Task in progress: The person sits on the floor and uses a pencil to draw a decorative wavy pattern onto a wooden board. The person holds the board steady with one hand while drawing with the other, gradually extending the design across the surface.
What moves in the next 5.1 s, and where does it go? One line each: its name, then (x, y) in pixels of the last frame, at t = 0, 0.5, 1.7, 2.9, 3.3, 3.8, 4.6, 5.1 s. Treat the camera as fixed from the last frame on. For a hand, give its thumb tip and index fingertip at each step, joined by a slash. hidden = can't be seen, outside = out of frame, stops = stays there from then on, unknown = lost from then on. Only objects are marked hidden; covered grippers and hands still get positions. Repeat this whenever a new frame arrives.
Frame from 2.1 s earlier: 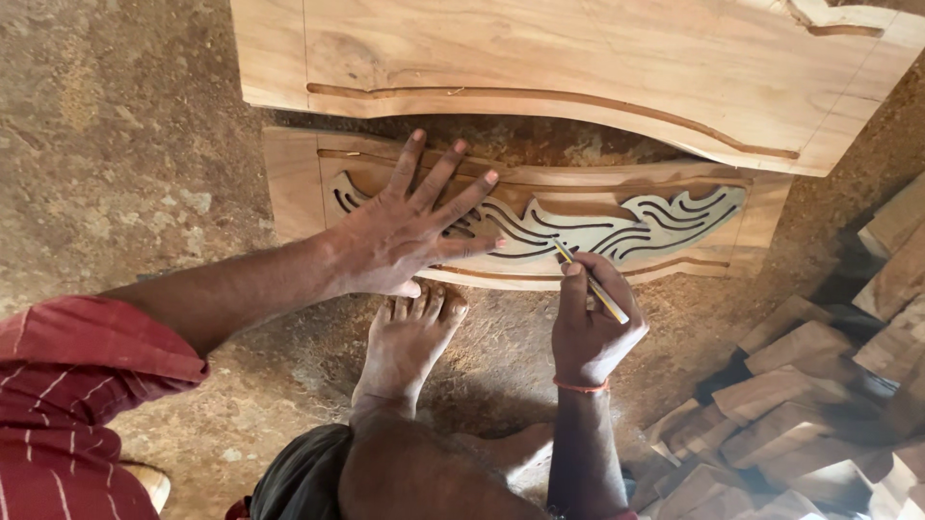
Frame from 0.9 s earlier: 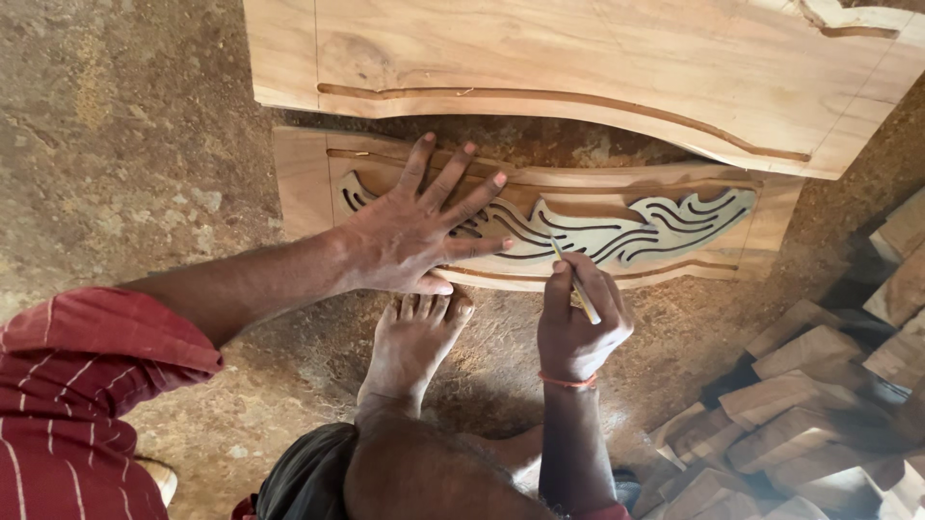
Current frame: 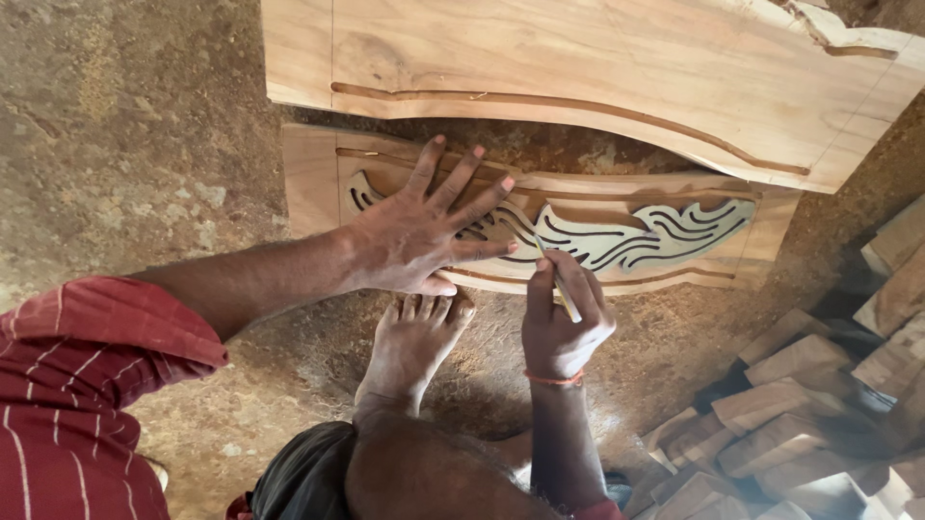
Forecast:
yellow striped pencil: (558, 280) (545, 272) (538, 260) (546, 227) (549, 230) (559, 236) (566, 252) (577, 262)
right hand: (552, 259)/(553, 250) (538, 248)/(540, 238) (528, 238)/(531, 227) (533, 215)/(526, 212) (529, 216)/(526, 214) (539, 220)/(537, 214) (550, 240)/(548, 231) (560, 247)/(559, 242)

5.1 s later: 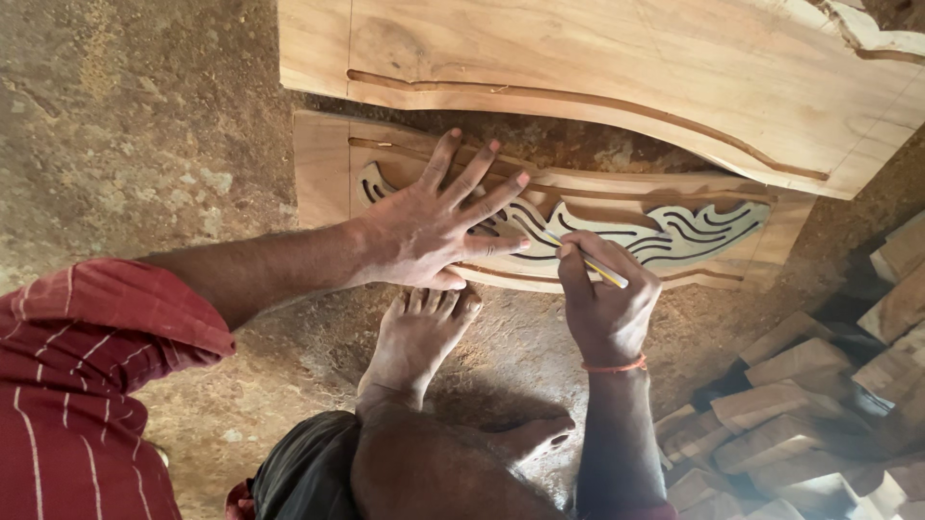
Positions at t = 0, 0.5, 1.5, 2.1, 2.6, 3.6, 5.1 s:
yellow striped pencil: (585, 259) (600, 266) (604, 267) (646, 278) (628, 275) (610, 265) (621, 269)
left hand: (454, 302)/(525, 244) (451, 300)/(525, 244) (452, 299)/(525, 243) (453, 300)/(525, 243) (475, 320)/(546, 262) (478, 312)/(550, 257) (480, 308)/(552, 258)
right hand: (569, 243)/(567, 237) (584, 249)/(580, 245) (593, 255)/(587, 248) (633, 261)/(624, 253) (611, 261)/(608, 253) (598, 248)/(599, 243) (613, 251)/(606, 244)

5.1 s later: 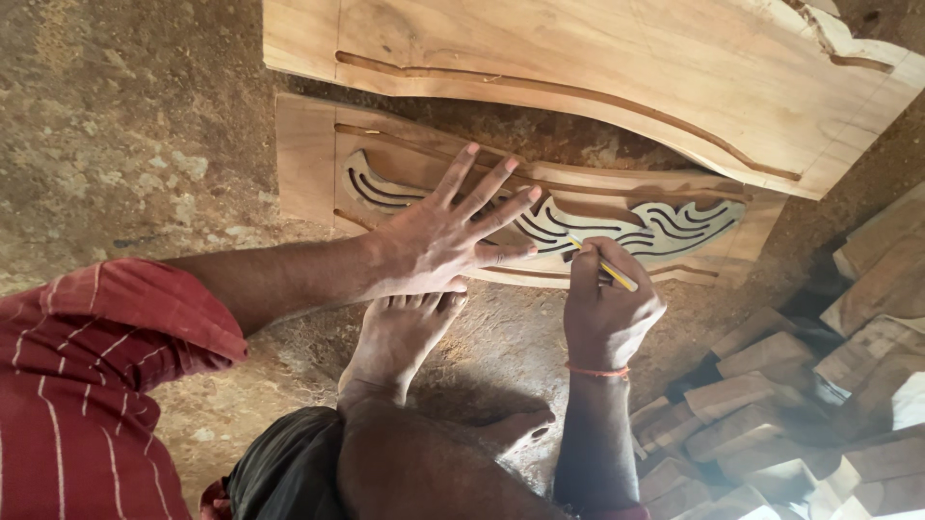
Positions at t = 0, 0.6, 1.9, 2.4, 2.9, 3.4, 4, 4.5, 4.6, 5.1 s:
yellow striped pencil: (603, 264) (564, 281) (559, 279) (553, 276) (546, 272) (549, 274) (569, 279) (603, 288) (628, 296) (598, 292)
left hand: (462, 303)/(535, 252) (465, 286)/(534, 250) (463, 277)/(533, 250) (463, 275)/(535, 251) (462, 268)/(535, 252) (462, 271)/(532, 252) (461, 295)/(528, 250) (459, 296)/(529, 250) (457, 298)/(529, 249) (456, 317)/(521, 252)
right hand: (595, 246)/(589, 240) (564, 258)/(567, 249) (556, 259)/(556, 247) (548, 254)/(549, 246) (540, 249)/(541, 241) (542, 250)/(543, 241) (564, 258)/(562, 250) (597, 263)/(590, 256) (619, 275)/(609, 265) (590, 276)/(583, 264)

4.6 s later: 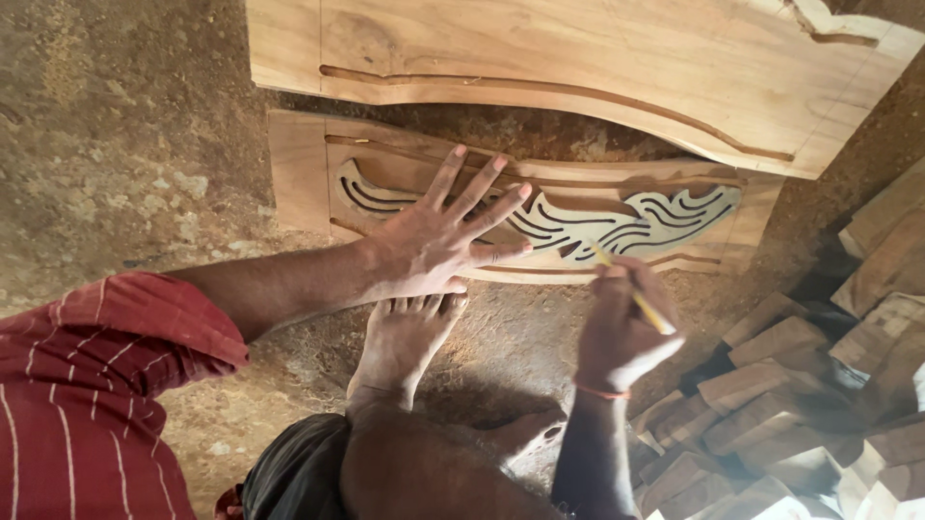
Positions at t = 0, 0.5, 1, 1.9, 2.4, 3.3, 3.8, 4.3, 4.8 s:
yellow striped pencil: (632, 289) (601, 287) (582, 284) (569, 283) (555, 284) (524, 265) (519, 258) stops
left hand: (463, 303)/(530, 249) (462, 321)/(522, 252) (469, 347)/(513, 268) (461, 350)/(512, 279) (460, 348)/(510, 280) (466, 348)/(509, 282) (466, 341)/(505, 283) (468, 340)/(506, 274) (470, 342)/(508, 284)
right hand: (621, 269)/(611, 260) (592, 271)/(584, 260) (571, 266)/(565, 261) (560, 264)/(560, 257) (547, 261)/(547, 254) (519, 246)/(520, 235) (514, 241)/(515, 229) (513, 236)/(514, 227) (515, 231)/(512, 225)

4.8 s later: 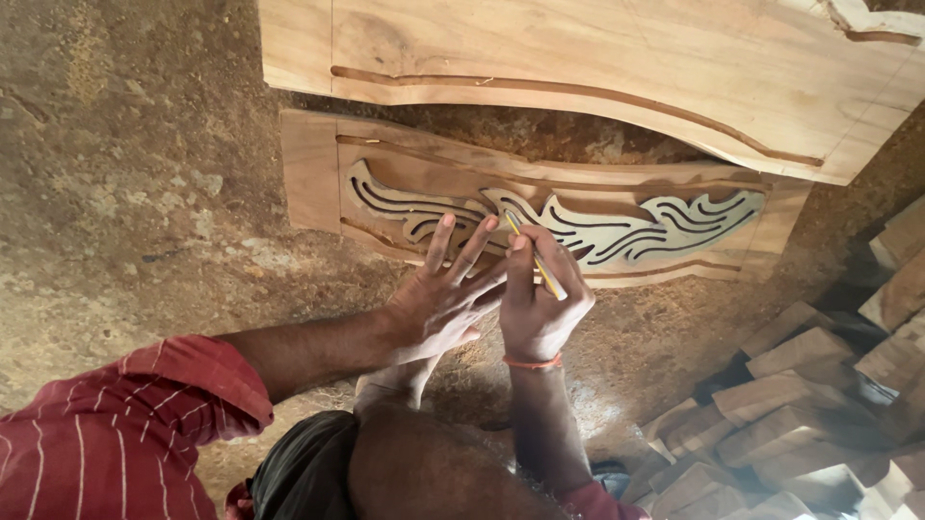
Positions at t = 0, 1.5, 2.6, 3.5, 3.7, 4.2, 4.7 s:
yellow striped pencil: (536, 257) (559, 246) (567, 259) (592, 265) (606, 263) (599, 263) (592, 271)
right hand: (528, 233)/(524, 226) (546, 231)/(539, 230) (554, 242)/(551, 235) (579, 250)/(573, 246) (592, 248)/(587, 242) (586, 249)/(583, 242) (580, 251)/(581, 249)

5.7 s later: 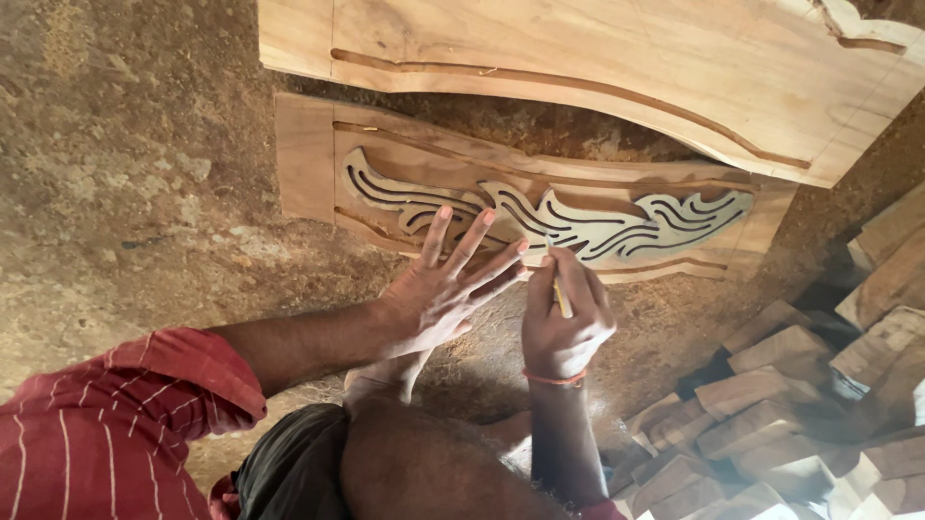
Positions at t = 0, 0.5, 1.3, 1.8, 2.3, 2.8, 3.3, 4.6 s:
yellow striped pencil: (556, 282) (552, 278) (541, 272) (529, 251) (547, 234) (576, 255) (609, 286) (539, 283)
left hand: (471, 330)/(523, 273) (470, 329)/(522, 274) (473, 328)/(521, 273) (472, 329)/(512, 277) (467, 329)/(520, 272) (470, 330)/(522, 274) (462, 338)/(522, 273) (514, 219)/(507, 125)
right hand: (554, 257)/(556, 245) (548, 254)/(548, 243) (534, 247)/(536, 239) (520, 227)/(520, 220) (535, 217)/(522, 214) (565, 237)/(549, 234) (599, 272)/(593, 261) (528, 269)/(528, 260)

